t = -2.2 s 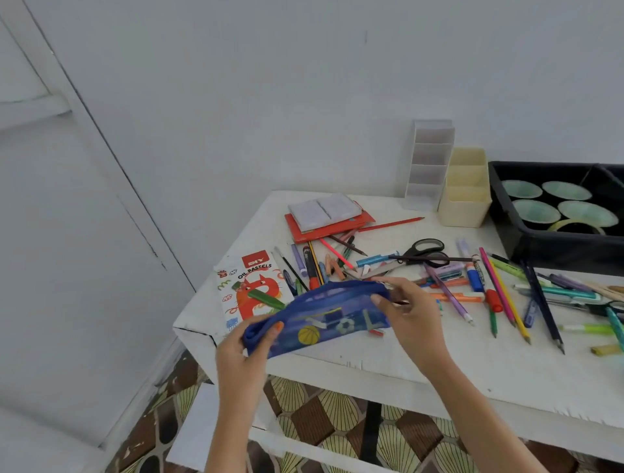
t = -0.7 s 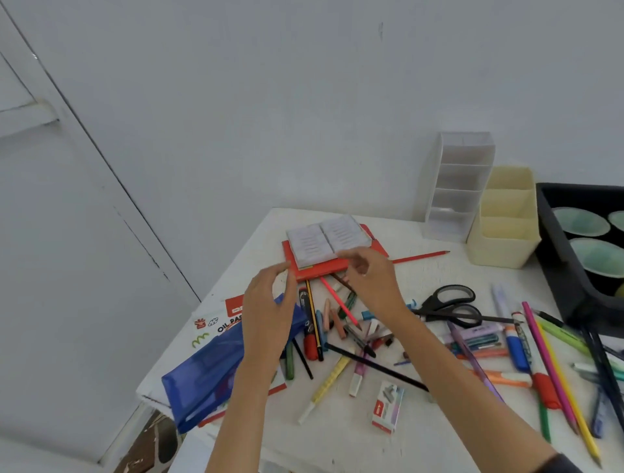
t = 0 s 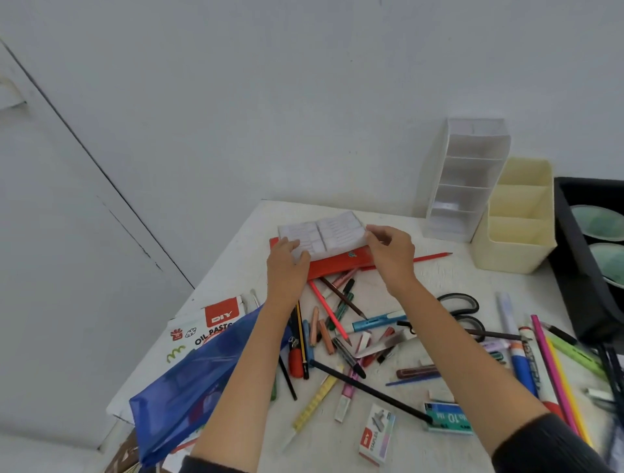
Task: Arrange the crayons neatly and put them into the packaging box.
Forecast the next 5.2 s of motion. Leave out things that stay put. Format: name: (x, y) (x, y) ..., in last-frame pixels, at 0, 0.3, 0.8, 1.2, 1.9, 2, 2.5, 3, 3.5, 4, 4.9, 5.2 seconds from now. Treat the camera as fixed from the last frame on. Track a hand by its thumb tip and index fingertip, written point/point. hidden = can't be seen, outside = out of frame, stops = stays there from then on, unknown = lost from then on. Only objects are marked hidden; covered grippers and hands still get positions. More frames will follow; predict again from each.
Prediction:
clear plastic crayon tray: (323, 236) (342, 237) (456, 380) outside outside outside outside outside outside outside outside outside
left hand: (305, 249)/(297, 238) (329, 267)/(321, 236) (419, 406)/(389, 443) outside outside/(454, 472) outside/(456, 459) outside (472, 447)/(479, 420) (472, 443)/(478, 418) (472, 442)/(478, 417) (472, 442)/(476, 418) (471, 444)/(476, 422)
right hand: (371, 233)/(367, 225) (404, 229)/(399, 230) (557, 399)/(566, 355) outside outside outside outside outside/(583, 462) (520, 360)/(507, 349) (483, 354)/(473, 345) (569, 466)/(575, 416) (563, 471)/(561, 459)

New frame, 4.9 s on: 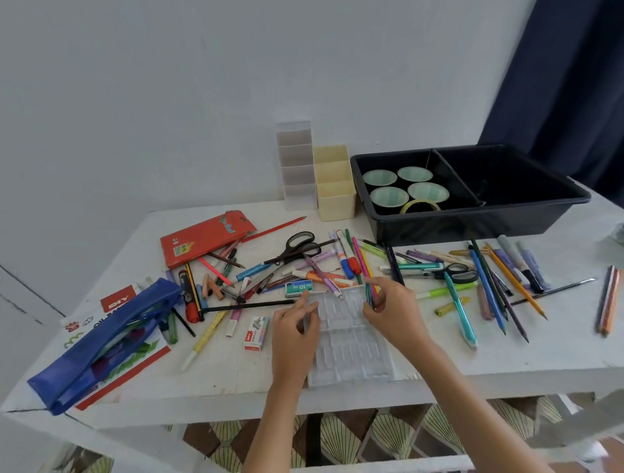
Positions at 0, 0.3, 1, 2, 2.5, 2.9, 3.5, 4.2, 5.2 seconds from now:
clear plastic crayon tray: (349, 335) (346, 335) (348, 336) (343, 340) (348, 335) (340, 336) (341, 336) (346, 333) (334, 334)
red-orange crayon: hidden hidden hidden (322, 292) (362, 273) (357, 300) (359, 303) stops
blue crayon: (391, 290) (391, 290) (391, 290) (391, 290) (391, 290) (391, 290) (391, 290) (391, 288) (354, 301)
right hand: (364, 301)/(364, 275) (362, 305)/(365, 304) (341, 263)/(336, 261) (323, 297)/(320, 291) (367, 280)/(365, 276) (357, 303)/(355, 307) (367, 308)/(362, 310) (388, 290)/(392, 281) (351, 329)/(359, 321)

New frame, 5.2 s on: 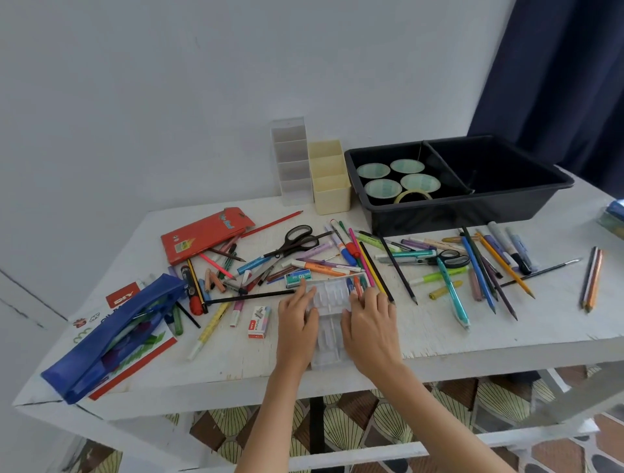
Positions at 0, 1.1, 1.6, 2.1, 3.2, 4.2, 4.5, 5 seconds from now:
yellow crayon: (445, 290) hidden (425, 286) (409, 287) (330, 289) (338, 288) (339, 290) (341, 294)
pink crayon: (476, 286) hidden hidden (462, 270) (343, 288) (346, 292) stops
turquoise pen: (452, 292) (466, 282) (456, 283) (455, 292) stops
left hand: (314, 305)/(315, 282) (460, 282)/(459, 274) (432, 291)/(431, 283) (412, 284)/(403, 269) (332, 291)/(326, 281) (336, 295)/(341, 296) (350, 274)/(348, 266) (425, 236)/(428, 234)
right hand: (349, 314)/(357, 307) (486, 297)/(479, 286) (476, 281)/(482, 289) (464, 277)/(464, 278) (342, 300)/(346, 310) (349, 305)/(344, 298) (389, 297)/(375, 287) (474, 254)/(467, 243)

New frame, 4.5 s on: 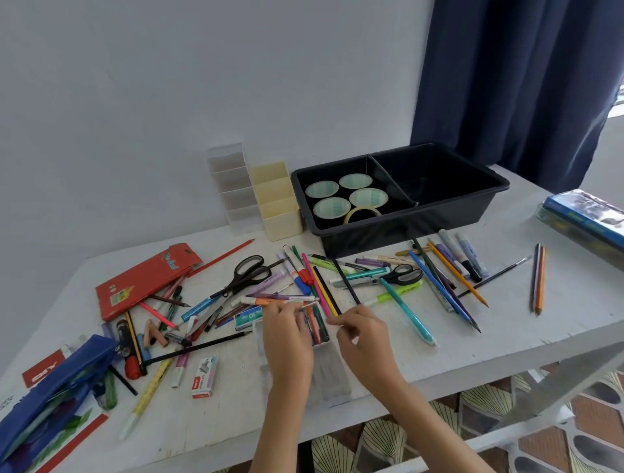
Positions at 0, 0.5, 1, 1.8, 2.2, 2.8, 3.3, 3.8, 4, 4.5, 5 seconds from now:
purple crayon: (371, 262) hidden hidden (419, 268) (423, 286) (373, 305) (291, 341) (261, 338) (268, 334) (278, 336) (278, 335)
white crayon: hidden hidden hidden (440, 294) (436, 294) (428, 294) (345, 319) (284, 325) hidden hidden hidden
left hand: (300, 308)/(299, 299) (376, 255)/(379, 252) (380, 258)/(386, 255) (422, 264)/(420, 252) (426, 280)/(420, 268) (381, 302)/(360, 290) (296, 340)/(278, 325) (263, 340)/(249, 323) (269, 335)/(258, 318) (274, 337)/(267, 319) (273, 336)/(279, 333)
right hand: (343, 328)/(327, 320) (425, 269)/(416, 259) (448, 273)/(443, 279) (496, 282)/(488, 274) (439, 291)/(437, 288) (428, 302)/(430, 322) (336, 333)/(344, 297) (284, 336)/(283, 306) (280, 337)/(280, 304) (288, 339)/(283, 330) (290, 340)/(282, 328)

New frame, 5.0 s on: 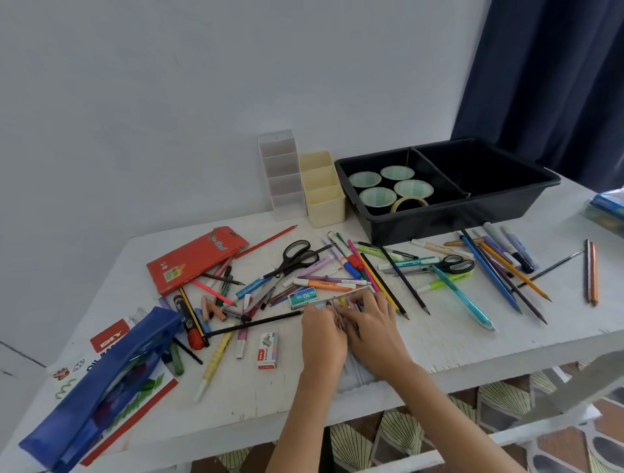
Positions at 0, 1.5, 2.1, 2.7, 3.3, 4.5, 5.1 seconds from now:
gray crayon: hidden (396, 272) (361, 281) (326, 320) (324, 319) (324, 313) (326, 320)
left hand: (332, 314)/(335, 312) (359, 283)/(362, 276) (315, 325)/(318, 307) (316, 328)/(308, 314) (309, 320)/(309, 309) (324, 316)/(323, 308) (320, 323)/(314, 310)
right hand: (348, 319)/(338, 308) (401, 268)/(401, 262) (364, 286)/(361, 278) (323, 315)/(324, 292) (329, 323)/(328, 321) (344, 311)/(332, 308) (342, 314)/(333, 308)

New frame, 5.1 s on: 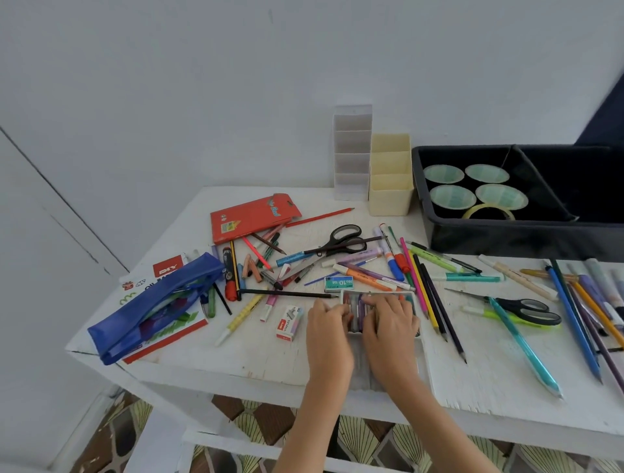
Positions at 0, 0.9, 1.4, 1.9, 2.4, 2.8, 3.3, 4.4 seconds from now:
peach crayon: (246, 265) (245, 266) (266, 280) (287, 295) (309, 311) (343, 348) (346, 356) hidden
salmon crayon: (255, 271) (254, 269) (265, 253) (291, 257) (330, 298) (364, 328) (362, 358) hidden
left hand: (347, 313)/(345, 298) (223, 257)/(226, 249) (240, 252)/(244, 259) (248, 249)/(245, 245) (299, 295)/(303, 295) (333, 338)/(334, 329) (347, 353)/(345, 345) (291, 319)/(298, 308)
right hand: (372, 311)/(364, 302) (249, 262)/(254, 265) (260, 241)/(260, 254) (286, 251)/(285, 256) (326, 292)/(330, 280) (361, 325)/(366, 306) (362, 357)/(361, 337) (331, 324)/(327, 321)

